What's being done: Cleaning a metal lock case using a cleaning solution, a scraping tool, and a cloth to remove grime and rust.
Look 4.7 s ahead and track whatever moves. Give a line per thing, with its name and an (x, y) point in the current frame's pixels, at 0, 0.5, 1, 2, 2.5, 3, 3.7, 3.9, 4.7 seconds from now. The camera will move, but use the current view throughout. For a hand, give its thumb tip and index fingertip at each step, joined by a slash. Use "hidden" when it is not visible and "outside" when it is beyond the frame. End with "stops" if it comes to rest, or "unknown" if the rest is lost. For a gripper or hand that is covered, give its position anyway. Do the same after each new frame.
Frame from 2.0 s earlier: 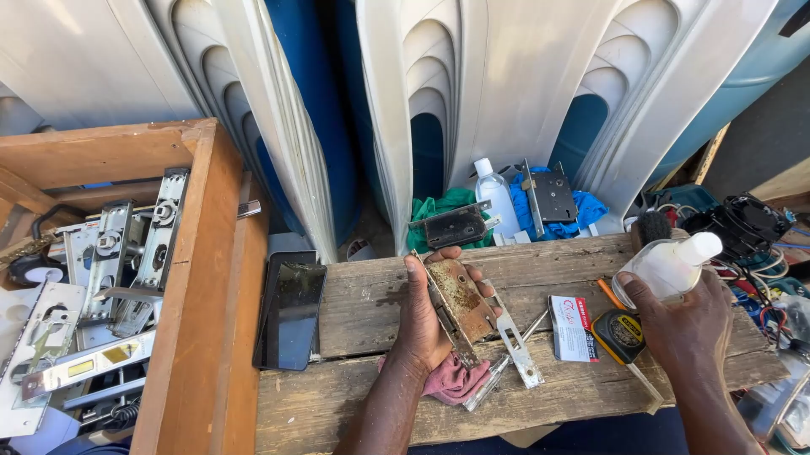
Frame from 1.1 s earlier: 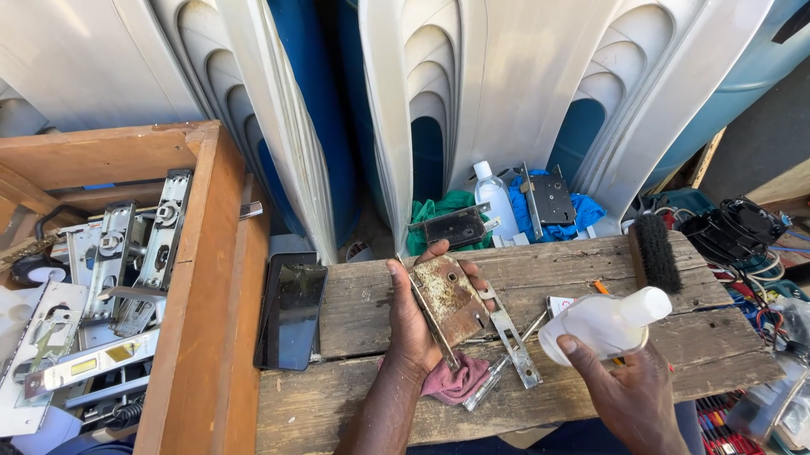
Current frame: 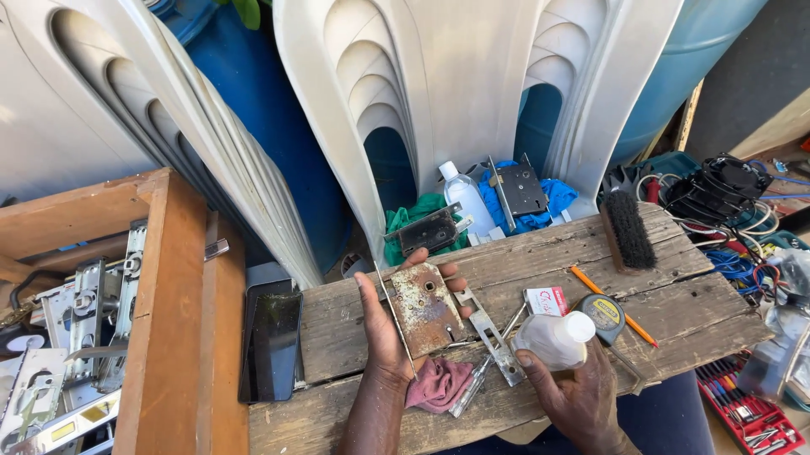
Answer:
left hand: (357, 276)/(424, 254) (369, 274)/(422, 254) (362, 272)/(415, 253) (364, 273)/(412, 247) (368, 274)/(416, 248) (369, 271)/(418, 244) (360, 275)/(413, 257) (364, 275)/(404, 260) (351, 277)/(392, 245)
right hand: (523, 360)/(554, 326) (517, 359)/(550, 320) (521, 360)/(542, 333) (523, 359)/(550, 322) (524, 359)/(552, 321) (521, 358)/(545, 326) (518, 357)/(540, 340) (522, 356)/(545, 330) (525, 357)/(551, 332)

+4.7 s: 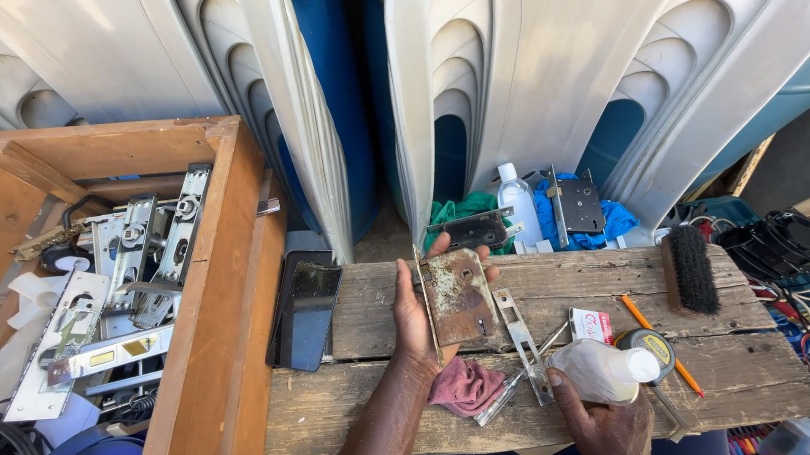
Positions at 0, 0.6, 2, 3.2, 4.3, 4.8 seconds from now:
translucent bottle with white cap: (601, 372) (603, 371) (608, 369) (606, 369) (675, 266) (679, 273)
left hand: (399, 262)/(445, 237) (414, 264)/(452, 239) (399, 265)/(454, 248) (426, 266)/(454, 249) (419, 262)/(460, 250) (416, 270)/(447, 252)
right hand: (555, 377)/(585, 357) (555, 376)/(588, 357) (558, 375)/(589, 354) (558, 375)/(597, 354) (645, 269)/(681, 275) (585, 343)/(609, 311)

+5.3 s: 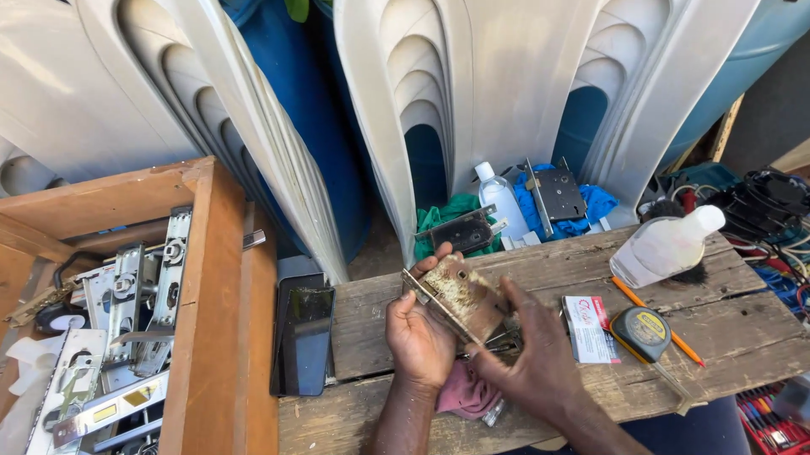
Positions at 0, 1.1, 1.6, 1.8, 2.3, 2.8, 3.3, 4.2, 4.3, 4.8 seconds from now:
rusty metal lock case: (462, 300) (480, 313) (484, 313) (485, 314) (486, 314) (485, 313) (482, 311) (483, 316) (480, 317) (482, 324)
left hand: (412, 295)/(431, 264) (472, 358)/(439, 280) (474, 358)/(442, 281) (477, 355)/(444, 282) (478, 355)/(444, 280) (480, 356)/(443, 281) (483, 357)/(442, 285) (453, 337)/(446, 293) (452, 334)/(446, 295) (442, 339)/(440, 289)
right hand: (473, 351)/(507, 276) (516, 341)/(515, 272) (521, 340)/(519, 271) (520, 339)/(522, 271) (521, 337)/(523, 271) (522, 338)/(522, 270) (517, 330)/(521, 272) (525, 323)/(507, 295) (522, 323)/(508, 295) (524, 337)/(505, 301)

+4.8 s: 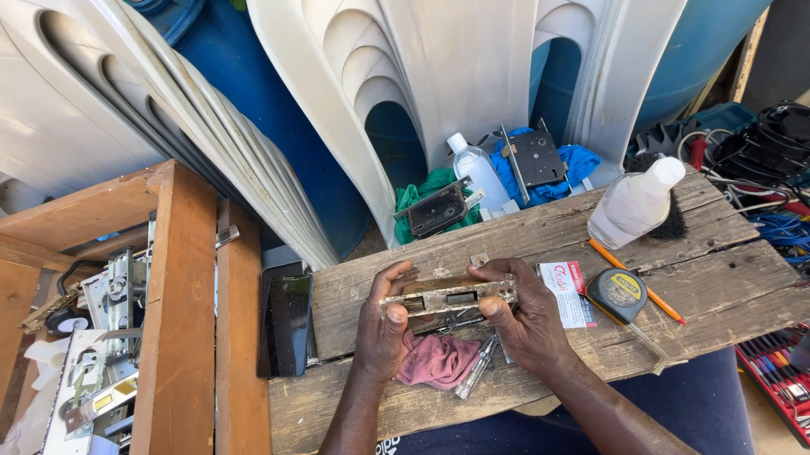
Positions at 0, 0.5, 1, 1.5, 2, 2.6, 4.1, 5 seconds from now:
rusty metal lock case: (448, 294) (449, 291) (446, 292) (443, 292) (439, 292) (439, 285) (443, 285) (441, 277)
left hand: (400, 312)/(412, 263) (409, 308)/(410, 254) (405, 306)/(399, 250) (421, 317)/(399, 250) (419, 302)/(397, 249) (421, 308)/(395, 244) (425, 302)/(385, 240) (441, 312)/(395, 237)

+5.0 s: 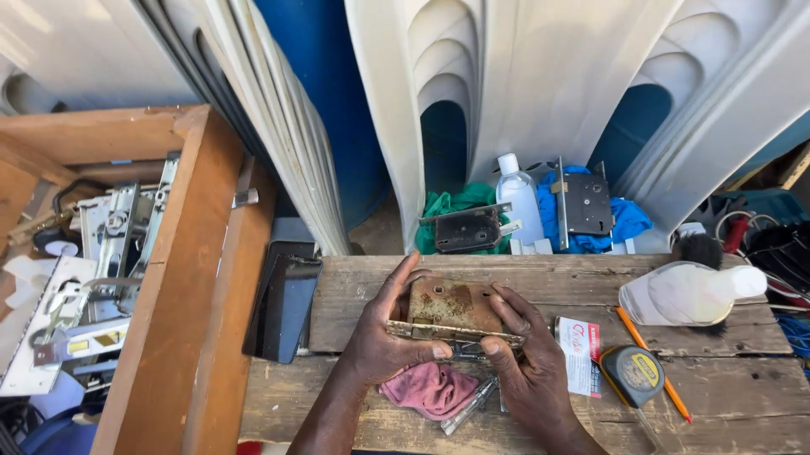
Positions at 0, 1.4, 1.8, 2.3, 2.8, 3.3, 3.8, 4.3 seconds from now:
rusty metal lock case: (453, 310) (469, 308) (469, 317) (481, 315) (483, 317) (479, 338) (481, 339) (500, 316)
left hand: (447, 351)/(416, 252) (467, 361)/(436, 263) (463, 370)/(438, 264) (465, 365)/(442, 270) (423, 335)/(425, 290) (435, 326)/(438, 293) (440, 331)/(438, 295) (484, 330)/(454, 286)
right hand: (489, 340)/(495, 295) (498, 336)/(515, 291) (510, 339)/(517, 290) (519, 341)/(534, 285) (503, 352)/(512, 286) (487, 365)/(509, 294) (491, 363)/(511, 297) (504, 346)/(525, 286)

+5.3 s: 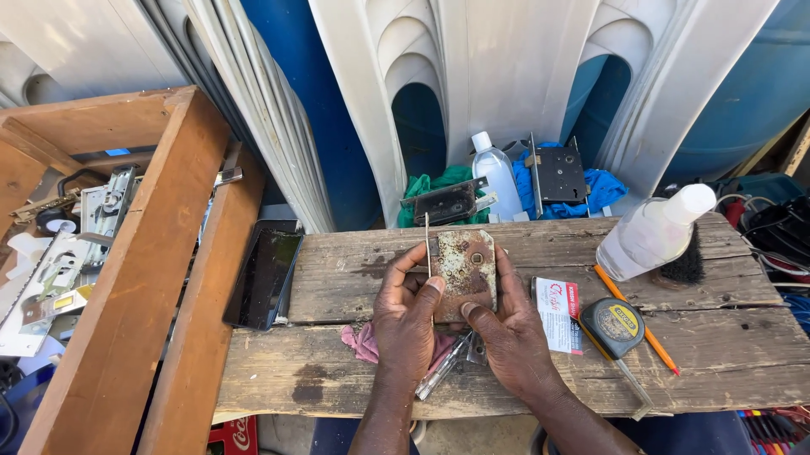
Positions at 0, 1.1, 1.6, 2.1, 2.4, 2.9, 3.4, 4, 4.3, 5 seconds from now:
rusty metal lock case: (462, 274) (467, 271) (465, 272) (466, 271) (469, 268) (470, 267) (463, 268) (405, 267) (411, 267) (419, 268)
small metal key: hidden hidden hidden hidden hidden hidden hidden (452, 305) (461, 299) (485, 285)
left hand: (439, 281)/(425, 247) (442, 280)/(413, 239) (436, 279)/(420, 242) (436, 281)/(419, 246) (438, 277)/(434, 241) (442, 279)/(431, 242) (435, 273)/(414, 235) (370, 270)/(365, 246) (375, 267)/(369, 245) (391, 263)/(379, 239)
right hand: (466, 305)/(493, 242) (472, 303)/(499, 245) (470, 302)/(499, 246) (472, 302)/(498, 244) (474, 299)/(499, 241) (474, 296)/(502, 238) (468, 298)/(495, 236) (488, 296)/(471, 273) (435, 322)/(444, 321) (500, 282)/(488, 254)

